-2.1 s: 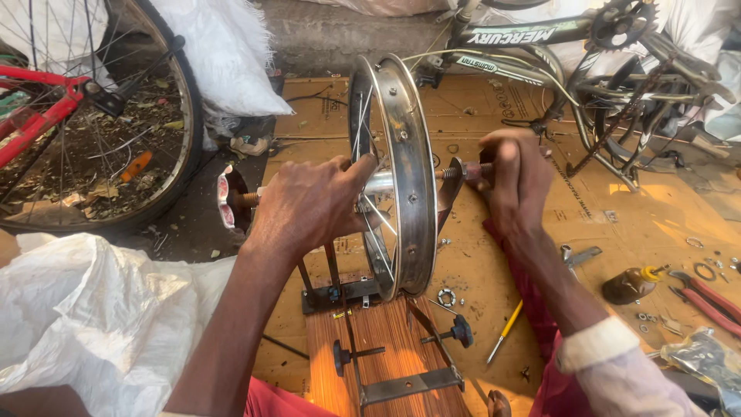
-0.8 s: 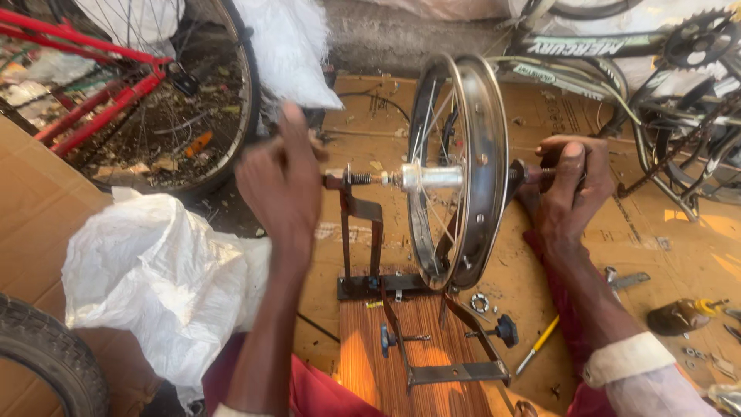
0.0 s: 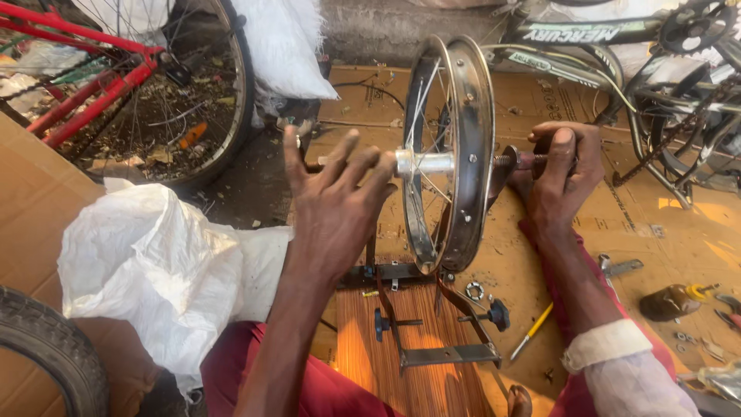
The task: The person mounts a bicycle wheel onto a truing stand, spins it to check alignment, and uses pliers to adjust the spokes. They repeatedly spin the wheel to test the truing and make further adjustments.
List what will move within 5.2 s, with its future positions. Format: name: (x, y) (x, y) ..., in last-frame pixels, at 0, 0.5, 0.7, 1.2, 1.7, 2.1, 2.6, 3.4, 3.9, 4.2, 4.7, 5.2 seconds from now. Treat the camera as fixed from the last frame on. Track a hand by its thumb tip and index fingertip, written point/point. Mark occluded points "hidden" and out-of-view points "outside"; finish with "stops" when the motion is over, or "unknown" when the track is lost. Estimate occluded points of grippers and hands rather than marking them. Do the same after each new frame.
small spoked metal bicycle wheel: (448, 158) (448, 158) (448, 158) (448, 158) (448, 158) (448, 158) (448, 158) (448, 158) (448, 158) (448, 158) (438, 170) (436, 161)
left hand: (376, 185)/(390, 166) (339, 118)/(347, 115) (284, 66)/(287, 81) (303, 108)/(302, 115) (374, 174)/(395, 171) (364, 160)/(365, 156) (354, 129)/(372, 104) (376, 188)/(389, 170) (345, 98)/(344, 112) (391, 140)/(367, 145) (334, 116)/(331, 126) (392, 142)/(363, 143)
right hand: (566, 132)/(545, 135) (565, 133)/(545, 135) (566, 135)/(548, 134) (564, 135)/(547, 134) (564, 134)/(549, 134) (561, 133)/(550, 133) (560, 136)/(550, 135) (562, 138)/(552, 136) (559, 139)/(551, 136) (555, 143)/(550, 138) (550, 292)/(549, 274) (605, 166)/(585, 170)

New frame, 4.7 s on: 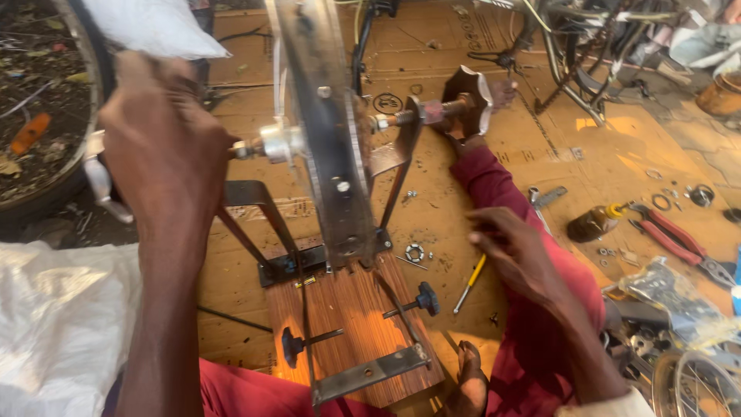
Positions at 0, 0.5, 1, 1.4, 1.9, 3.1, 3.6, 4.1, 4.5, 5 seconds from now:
red-handled pliers: (681, 243) (681, 243) (643, 229) (705, 260) (547, 195) (434, 221) (424, 227) (437, 229) (427, 237) (421, 250)
left hand: (181, 76)/(182, 91) (262, 103)/(238, 108) (292, 186)/(258, 108) (296, 195)/(275, 98) (301, 149)/(273, 114) (302, 148)/(279, 116) (304, 148)/(281, 113) (305, 147)/(282, 116) (321, 112)/(280, 108) (299, 99)/(280, 120)
right hand: (483, 234)/(480, 216) (521, 92)/(502, 100) (455, 57)/(436, 76) (442, 66)/(433, 77) (535, 231)/(534, 228) (445, 248)/(439, 218) (447, 254)/(433, 225) (443, 255)/(429, 224) (425, 273)/(415, 242) (416, 299)/(404, 238)

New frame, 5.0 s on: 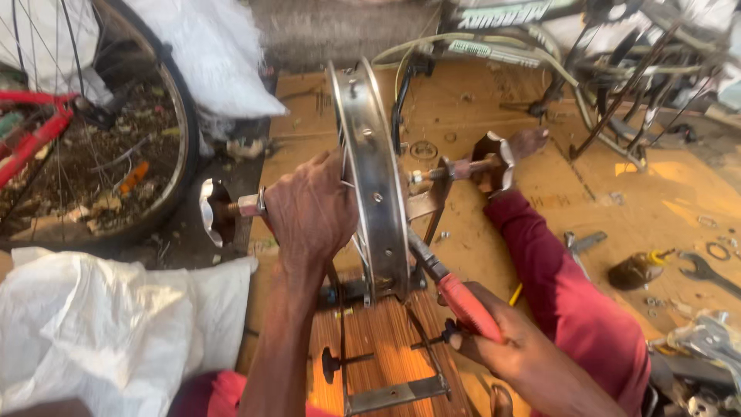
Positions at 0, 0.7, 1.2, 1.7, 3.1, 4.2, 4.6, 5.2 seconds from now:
small spoked metal bicycle wheel: (370, 182) (371, 186) (380, 187) (375, 187) (365, 182) (380, 186) (385, 188) (383, 181)
red-handled pliers: (452, 287) (461, 294) (468, 308) (457, 307) (471, 289) (477, 264) (480, 306) (489, 262)
thin red string: hidden hidden hidden hidden (409, 230) (408, 188) (420, 225) (415, 185)
left hand: (352, 158)/(335, 174) (335, 165)/(312, 182) (341, 163)/(323, 169) (341, 166)/(332, 185) (348, 163)/(326, 168) (384, 183)/(376, 153) (385, 163)/(374, 135) (385, 207)/(378, 176)
right hand: (449, 335)/(438, 278) (475, 342)/(456, 283) (479, 346)/(461, 282) (473, 365)/(456, 288) (494, 333)/(480, 271) (495, 329)/(489, 255) (499, 351)/(482, 284) (532, 332)/(509, 239)

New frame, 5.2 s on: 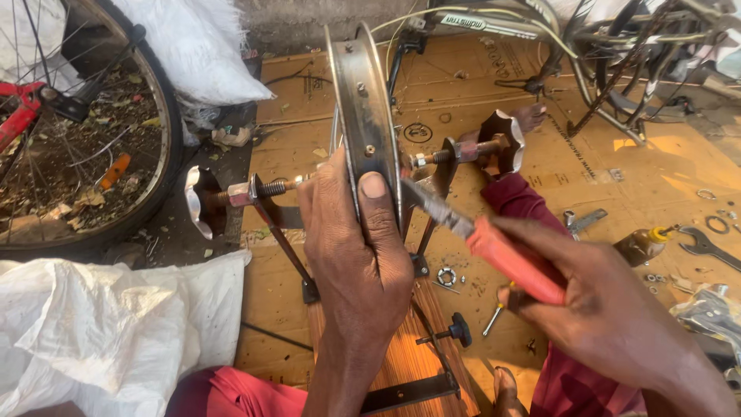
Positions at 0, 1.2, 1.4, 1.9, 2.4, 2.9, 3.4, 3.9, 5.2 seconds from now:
red-handled pliers: (480, 239) (478, 276) (464, 262) (459, 260) (466, 261) (463, 256) (463, 231) (459, 267) (466, 290)
left hand: (370, 187)/(362, 156) (370, 165)/(373, 144) (372, 167)/(371, 140) (377, 169)/(375, 144) (376, 173)/(373, 146) (373, 171)/(371, 147) (374, 165)/(377, 143) (375, 158)/(382, 147) (418, 128)/(320, 74)
right hand: (524, 305)/(500, 215) (496, 314)/(482, 287) (479, 304)/(470, 288) (460, 288)/(459, 289) (471, 296)/(464, 288) (463, 291)/(461, 280) (465, 283)/(460, 257) (477, 315)/(472, 255) (464, 324)/(461, 289)

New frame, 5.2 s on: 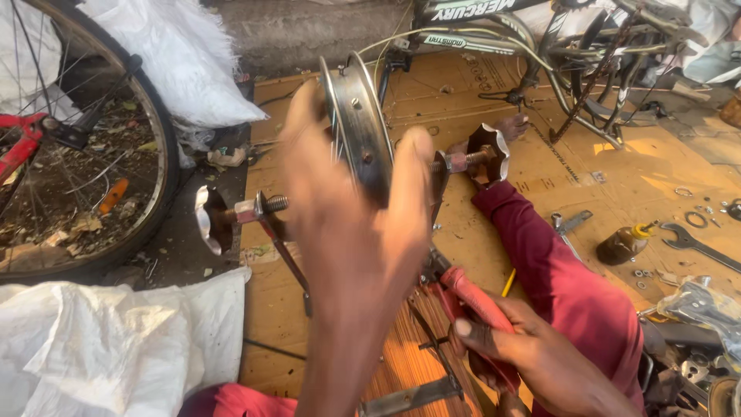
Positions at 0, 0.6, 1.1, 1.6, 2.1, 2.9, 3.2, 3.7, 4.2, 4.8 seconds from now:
small spoked metal bicycle wheel: (362, 177) (360, 180) (384, 185) (406, 189) (427, 225) (392, 191) (385, 198) (381, 196) (386, 196) (396, 194)
red-handled pliers: (461, 294) (465, 305) (462, 212) (492, 311) (515, 264) (480, 244) (494, 382) (523, 302) (485, 290) (468, 267)
thin red string: hidden hidden (428, 206) (445, 214) (472, 212) (431, 183) (434, 307) (495, 213) (415, 195) (422, 187)
left hand: (404, 140)/(311, 94) (382, 170)/(312, 108) (396, 239)/(384, 210) (400, 137)/(364, 100) (418, 191)/(381, 144) (376, 133)/(349, 96) (364, 120)/(340, 89) (360, 109)/(360, 91) (367, 124)/(366, 101) (386, 134)/(390, 117)
right hand: (461, 327)/(456, 294) (479, 360)/(464, 299) (475, 267)/(453, 227) (504, 375)/(486, 324) (526, 322)/(497, 268) (494, 312)/(480, 272) (456, 204)/(456, 184) (514, 309)/(510, 279) (501, 321)/(489, 298) (479, 302)/(464, 297)

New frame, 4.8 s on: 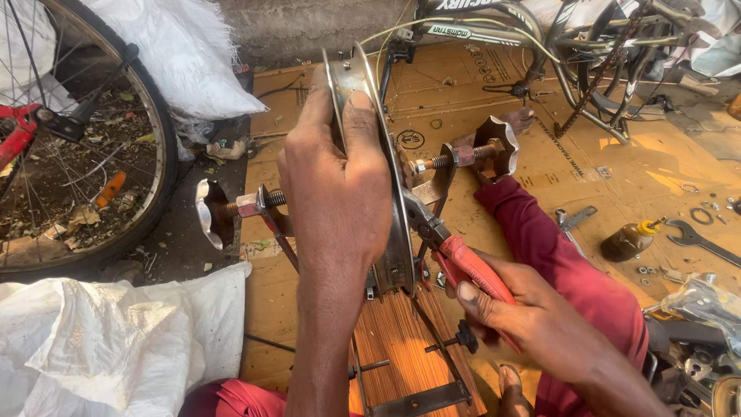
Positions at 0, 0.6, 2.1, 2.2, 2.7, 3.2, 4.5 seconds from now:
small spoked metal bicycle wheel: (370, 174) (372, 176) (376, 168) (376, 167) (378, 172) (387, 185) (373, 167)
red-handled pliers: (454, 255) (470, 216) (494, 128) (492, 124) (555, 127) (683, 96) hidden
thin red string: (400, 167) (408, 159) (427, 70) (426, 78) (458, 65) (533, 74) hidden
left hand: (357, 105)/(364, 89) (364, 133)/(357, 90) (381, 297)/(323, 241) (368, 284)/(311, 220) (382, 181)/(388, 175) (310, 312)/(344, 293) (369, 241)/(385, 227)
right hand: (463, 291)/(450, 286) (491, 238)/(448, 213) (493, 195)/(451, 160) (501, 201)/(457, 163) (561, 220)/(501, 165) (662, 189)/(594, 114) unknown

